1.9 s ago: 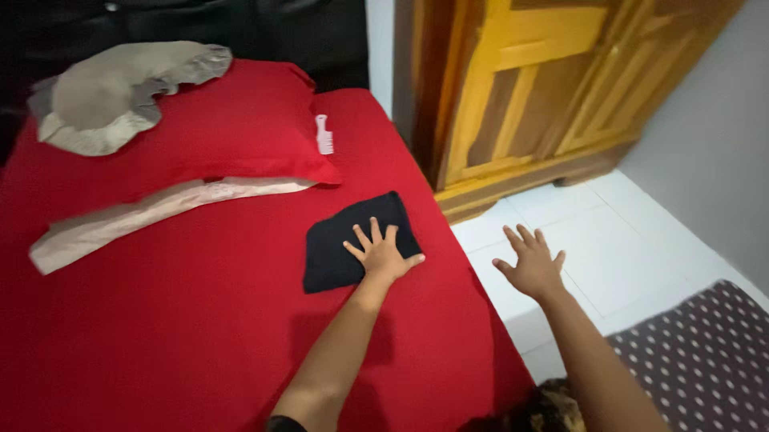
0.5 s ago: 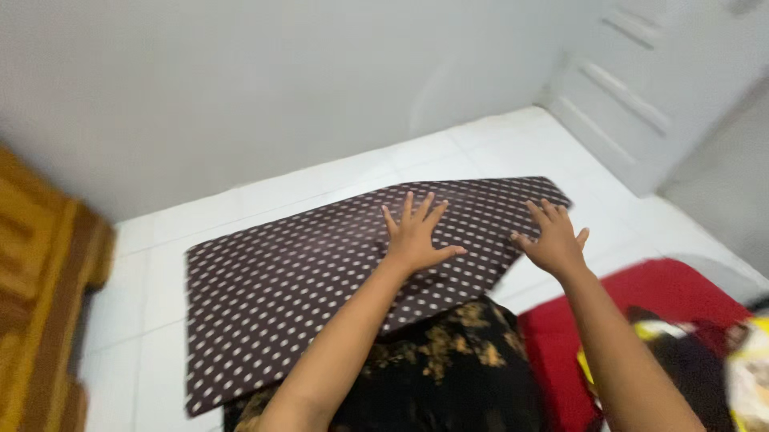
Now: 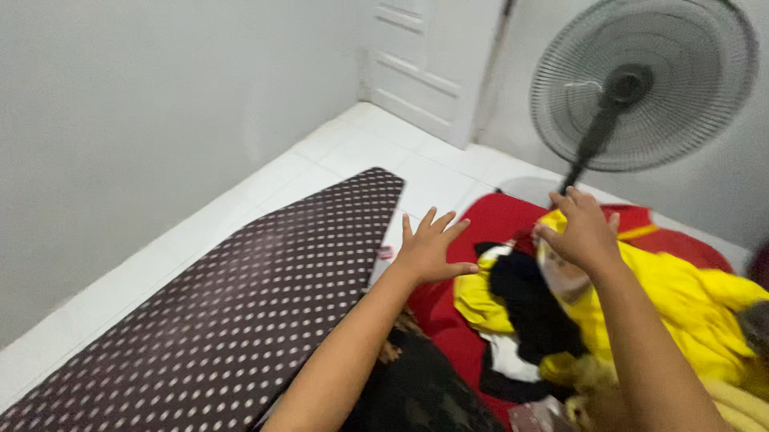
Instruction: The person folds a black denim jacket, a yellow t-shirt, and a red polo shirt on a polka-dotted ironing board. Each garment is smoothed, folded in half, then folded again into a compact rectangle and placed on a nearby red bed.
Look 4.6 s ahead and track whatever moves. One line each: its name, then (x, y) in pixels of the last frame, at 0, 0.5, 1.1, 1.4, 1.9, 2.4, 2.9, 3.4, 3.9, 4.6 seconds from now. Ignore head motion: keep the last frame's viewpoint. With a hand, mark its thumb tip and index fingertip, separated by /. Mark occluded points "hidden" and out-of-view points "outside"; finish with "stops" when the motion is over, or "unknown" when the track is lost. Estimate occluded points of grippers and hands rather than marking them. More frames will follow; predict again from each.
yellow printed t-shirt: (649, 298) (615, 288) (614, 280) (575, 252) (446, 178) (209, 246) (120, 293) (193, 325) (217, 321) (202, 309)
left hand: (475, 274)/(466, 221) (550, 303)/(549, 255) (514, 225)/(524, 219) (472, 191)/(482, 196) (321, 138)/(334, 137) (55, 266)/(87, 251) outside (13, 338)/(11, 332) outside outside/(98, 416)
right hand: (538, 233)/(555, 195) (632, 281)/(653, 256) (496, 192)/(496, 186) (513, 255)/(543, 223) (542, 216)/(547, 191) (324, 206)/(324, 204) (284, 173)/(287, 172) (250, 252)/(247, 238) (284, 305)/(285, 291) (275, 308)/(277, 309)

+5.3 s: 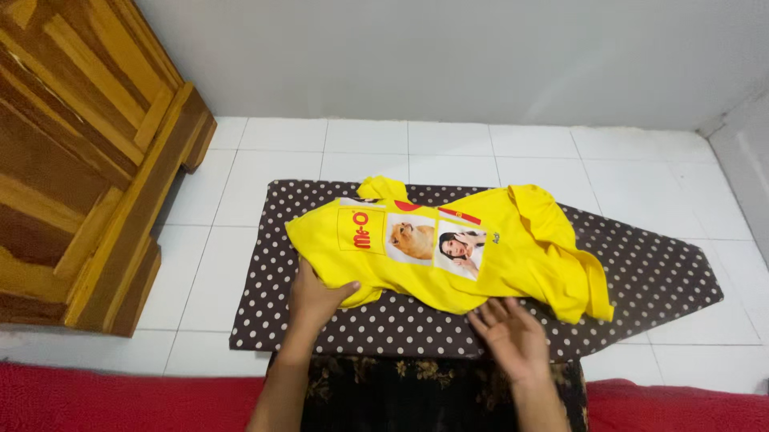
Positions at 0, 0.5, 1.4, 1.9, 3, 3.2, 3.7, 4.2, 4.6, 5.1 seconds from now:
yellow printed t-shirt: (454, 248) (450, 250) (484, 108) (460, 212) (445, 261) (447, 263) (445, 261) (444, 269) (433, 271) (438, 272)
left hand: (353, 285)/(319, 258) (308, 244)/(315, 237) (302, 59)/(290, 54) (268, 159)/(262, 147) (269, 321)/(260, 324) (279, 309)/(263, 299) (274, 264)/(271, 256) (292, 266)/(284, 251) (441, 247)/(429, 225) (438, 248)/(427, 227)
right hand: (512, 301)/(500, 291) (514, 266)/(503, 251) (698, 119)/(671, 116) (651, 226)/(643, 218) (612, 327)/(629, 333) (617, 305)/(644, 295) (460, 256)/(470, 229) (528, 259)/(538, 243) (568, 212)/(577, 220) (591, 204)/(587, 218)

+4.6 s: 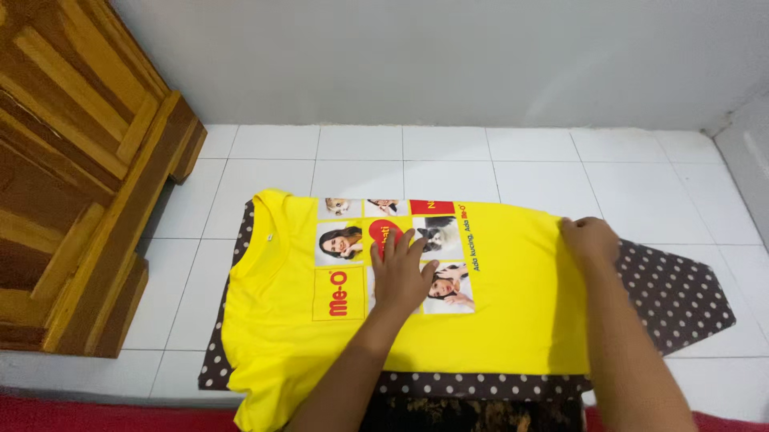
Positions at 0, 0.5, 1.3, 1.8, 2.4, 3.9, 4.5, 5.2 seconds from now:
yellow printed t-shirt: (427, 288) (431, 289) (433, 275) (439, 279) (436, 285) (441, 279) (438, 282) (443, 289)
left hand: (434, 264)/(421, 241) (430, 266)/(418, 243) (288, 322)/(274, 310) (253, 348)/(260, 340) (302, 418)/(296, 398) (237, 288)/(227, 298) (245, 302)/(231, 310) (262, 257)/(249, 249)
right hand: (566, 222)/(575, 230) (589, 215)/(586, 228) (601, 322)/(610, 329) (671, 328)/(661, 338) (521, 352)/(522, 349) (596, 296)/(614, 309) (624, 308)/(652, 321) (515, 253)/(527, 238)

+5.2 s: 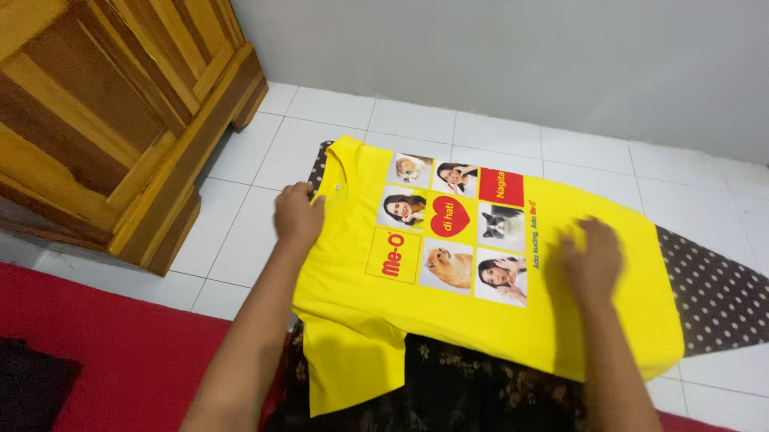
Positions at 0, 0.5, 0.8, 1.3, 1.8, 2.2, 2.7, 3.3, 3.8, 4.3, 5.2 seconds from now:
yellow printed t-shirt: (487, 258) (492, 260) (491, 257) (490, 261) (489, 257) (485, 254) (482, 247) (486, 249) (475, 252) (476, 249) (481, 273)
left hand: (322, 197)/(311, 188) (322, 171)/(318, 180) (351, 137)/(339, 141) (320, 139)/(317, 136) (403, 206)/(384, 175) (315, 202)/(305, 194) (295, 249)/(284, 262) (367, 249)/(349, 219) (317, 241)/(303, 218) (315, 243)/(286, 236) (282, 312)/(275, 288)
right hand: (566, 236)/(581, 224) (500, 217)/(507, 199) (501, 194)/(510, 187) (503, 198)/(511, 190) (505, 196)/(510, 188) (493, 200)/(502, 188) (352, 259)/(351, 229) (445, 255)/(457, 225) (641, 299)/(671, 298) (640, 298)/(663, 304) (654, 381)/(653, 389)

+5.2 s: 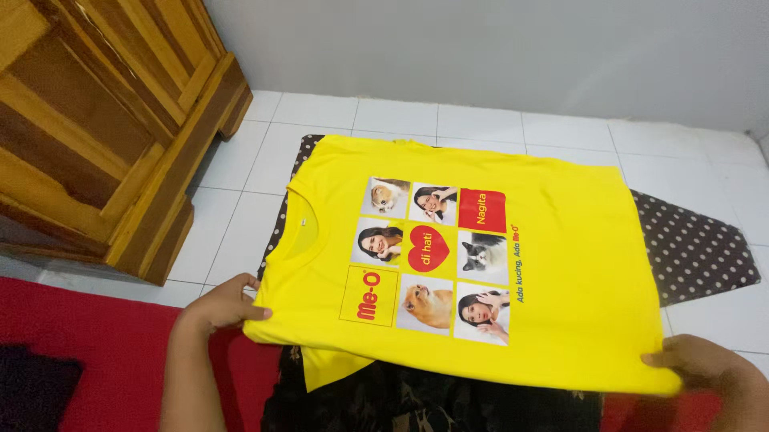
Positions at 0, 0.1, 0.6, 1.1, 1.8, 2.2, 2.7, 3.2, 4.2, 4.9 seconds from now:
yellow printed t-shirt: (469, 262) (469, 263) (470, 268) (466, 274) (467, 262) (471, 225) (491, 93) (494, 139) (478, 144) (470, 204)
left hand: (271, 313)/(264, 291) (263, 312)/(248, 286) (311, 175)/(303, 170) (309, 167)/(299, 164) (265, 145)/(258, 138) (279, 102)/(269, 88) outside (318, 89)/(315, 83) (296, 94)/(295, 90) (290, 216)/(282, 213)
right hand: (638, 353)/(638, 361) (648, 348)/(653, 351) (616, 226)/(634, 229) (621, 222)/(629, 227) (688, 210)/(690, 203) (695, 156)/(692, 157) (761, 80)/(750, 73) (717, 130)/(716, 129) (672, 151)/(672, 155) (653, 263)/(664, 266)

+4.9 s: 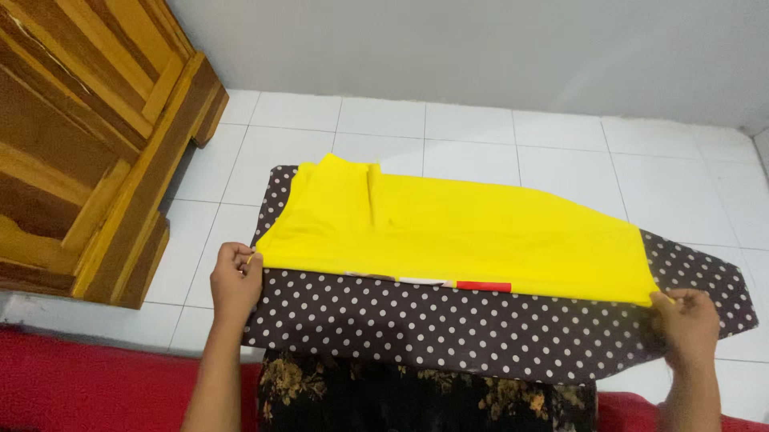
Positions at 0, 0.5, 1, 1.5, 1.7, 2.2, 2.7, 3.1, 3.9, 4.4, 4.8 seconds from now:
yellow printed t-shirt: (457, 234) (458, 258) (452, 268) (455, 270) (455, 270) (455, 270) (455, 270) (451, 266) (445, 261) (438, 263) (429, 270)
left hand: (258, 257)/(250, 254) (247, 289)/(241, 281) (239, 300)/(229, 294) (417, 308)/(422, 303) (460, 339)/(456, 300) (456, 349)/(455, 305) (336, 305)/(319, 272) (290, 310)/(276, 297) (342, 289)/(333, 257) (336, 292)/(321, 258) (260, 292)/(251, 279)
right hand: (654, 295)/(666, 297) (671, 347)/(674, 339) (665, 360)/(676, 355) (533, 317)/(544, 298) (488, 331)/(497, 295) (621, 306)/(636, 289) (395, 293)/(385, 272) (407, 236)/(414, 234) (388, 210)/(396, 208) (336, 207)/(338, 178) (341, 231)/(343, 219)

